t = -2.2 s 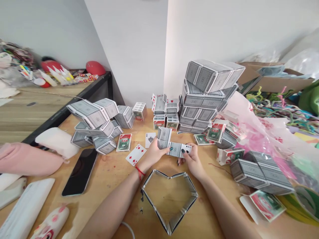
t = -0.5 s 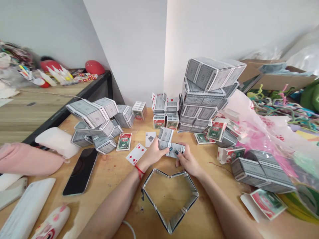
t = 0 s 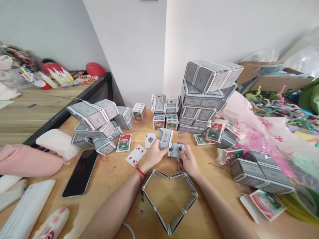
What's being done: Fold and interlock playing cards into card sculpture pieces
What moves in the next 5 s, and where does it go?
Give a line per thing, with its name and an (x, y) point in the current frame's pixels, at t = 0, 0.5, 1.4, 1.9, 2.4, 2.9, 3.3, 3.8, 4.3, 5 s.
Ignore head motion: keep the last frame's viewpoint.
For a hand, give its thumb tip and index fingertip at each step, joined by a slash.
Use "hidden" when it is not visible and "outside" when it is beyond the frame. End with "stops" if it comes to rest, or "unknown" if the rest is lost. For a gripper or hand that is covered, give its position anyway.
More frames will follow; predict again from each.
left hand: (170, 147)/(166, 141) (171, 149)/(170, 144) (173, 151)/(174, 150) (173, 152)/(174, 151) (173, 150)/(174, 148) (175, 152)/(176, 146) (173, 151)/(175, 145) (175, 152)/(178, 146) (175, 152)/(177, 145) (176, 153)/(177, 150)
right hand: (180, 149)/(178, 146) (183, 147)/(180, 151) (185, 146)/(184, 148) (185, 146)/(185, 149) (185, 148)/(183, 146) (184, 148)/(183, 140) (186, 147)/(179, 142) (189, 145)/(174, 140) (185, 147)/(175, 144) (183, 149)/(179, 154)

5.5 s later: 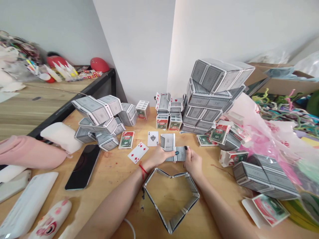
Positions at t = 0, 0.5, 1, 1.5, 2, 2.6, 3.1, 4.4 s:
red diamonds playing card: (138, 153) (138, 153) (138, 153) (138, 153) (138, 153) (138, 153) (141, 150) (179, 140)
left hand: (180, 152)/(181, 148) (179, 152)/(181, 150) (177, 149)/(177, 150) (176, 154)/(177, 153) (173, 151)/(175, 151) (163, 155)/(164, 144) (160, 160)/(162, 147) (173, 146)/(173, 142)
right hand: (187, 148)/(185, 158) (187, 149)/(187, 161) (184, 151)/(182, 155) (187, 147)/(185, 159) (185, 146)/(186, 161) (191, 145)/(192, 159) (191, 145)/(190, 159) (184, 146)/(182, 151)

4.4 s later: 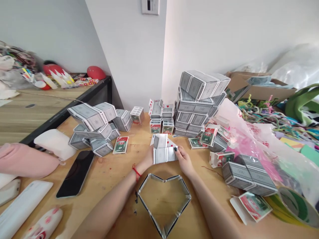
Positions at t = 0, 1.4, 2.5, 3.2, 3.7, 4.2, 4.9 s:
interlocked folded card piece: (162, 152) (171, 160) (163, 143) (162, 143) (161, 144) (162, 145) (163, 147)
red diamonds playing card: (168, 143) (177, 144) (182, 144) (177, 146) (175, 149) stops
left hand: (165, 149)/(166, 146) (164, 151)/(166, 151) (155, 143)/(156, 139) (153, 142)/(154, 138) (153, 142)/(153, 139) (153, 142)/(155, 139) (155, 144)/(158, 142)
right hand: (176, 149)/(174, 154) (182, 148)/(181, 150) (185, 147)/(190, 147) (181, 150)/(181, 145) (181, 151)/(180, 147) stops

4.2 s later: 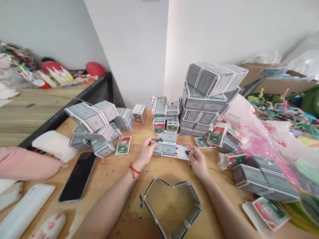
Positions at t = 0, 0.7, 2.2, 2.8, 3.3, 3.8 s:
interlocked folded card piece: (166, 146) (168, 148) (172, 150) (173, 151) (174, 150) (179, 153)
left hand: (157, 143)/(159, 140) (159, 144)/(163, 142) (165, 149)/(169, 143) (166, 150)/(167, 137) (166, 148)/(165, 136) (163, 145)/(169, 140)
right hand: (186, 152)/(184, 148) (186, 151)/(184, 148) (182, 153)/(181, 150) (179, 153)/(180, 151) (181, 153)/(184, 152) (188, 156)/(187, 154)

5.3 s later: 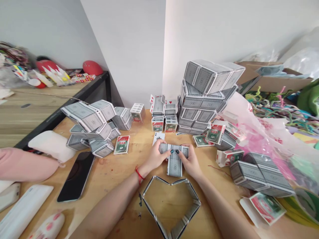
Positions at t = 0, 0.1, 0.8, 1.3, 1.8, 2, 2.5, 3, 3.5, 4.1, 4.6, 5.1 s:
interlocked folded card piece: (174, 156) (174, 156) (174, 156) (175, 156) (178, 151) (176, 149) (172, 149) (169, 147) (170, 145) (172, 147) (172, 150) (172, 151)
left hand: (171, 152)/(166, 145) (171, 152)/(166, 145) (170, 152)/(167, 145) (172, 152)/(167, 144) (169, 148)/(165, 141) (165, 145)/(163, 139) (153, 139)/(161, 147) (161, 147)/(163, 143) (169, 149)/(169, 144) (170, 149)/(170, 145) (170, 152)/(170, 145) (171, 153)/(172, 148)
right hand: (179, 151)/(182, 148) (179, 152)/(181, 148) (179, 152)/(181, 148) (180, 152)/(181, 149) (187, 148)/(189, 146) (184, 149)/(184, 148) (189, 152)/(182, 148) (180, 151)/(181, 141) (180, 149)/(177, 149) (184, 148)/(174, 151) (183, 153)/(168, 162) (181, 153)/(175, 163)

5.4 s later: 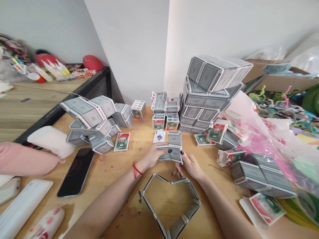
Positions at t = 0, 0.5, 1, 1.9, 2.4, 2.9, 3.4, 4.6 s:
interlocked folded card piece: (172, 149) (174, 149) (175, 152) (176, 149) (178, 147) (189, 139) (188, 139) (186, 139)
ace of spades playing card: (159, 137) (159, 137) (161, 137) (162, 136) (161, 136) (161, 138) (170, 147) (172, 148)
left hand: (171, 151)/(173, 147) (173, 152)/(173, 148) (160, 142)/(164, 146) (157, 144)/(161, 135) (160, 144)/(159, 134) (156, 143)/(156, 133) (166, 149)/(164, 146) (169, 150)/(170, 146)
right hand: (180, 152)/(179, 169) (181, 151)/(181, 168) (185, 150)/(184, 168) (186, 150)/(181, 166) (187, 149)/(184, 153) (189, 147)/(192, 145) (188, 147)/(191, 144) (187, 147)/(189, 146)

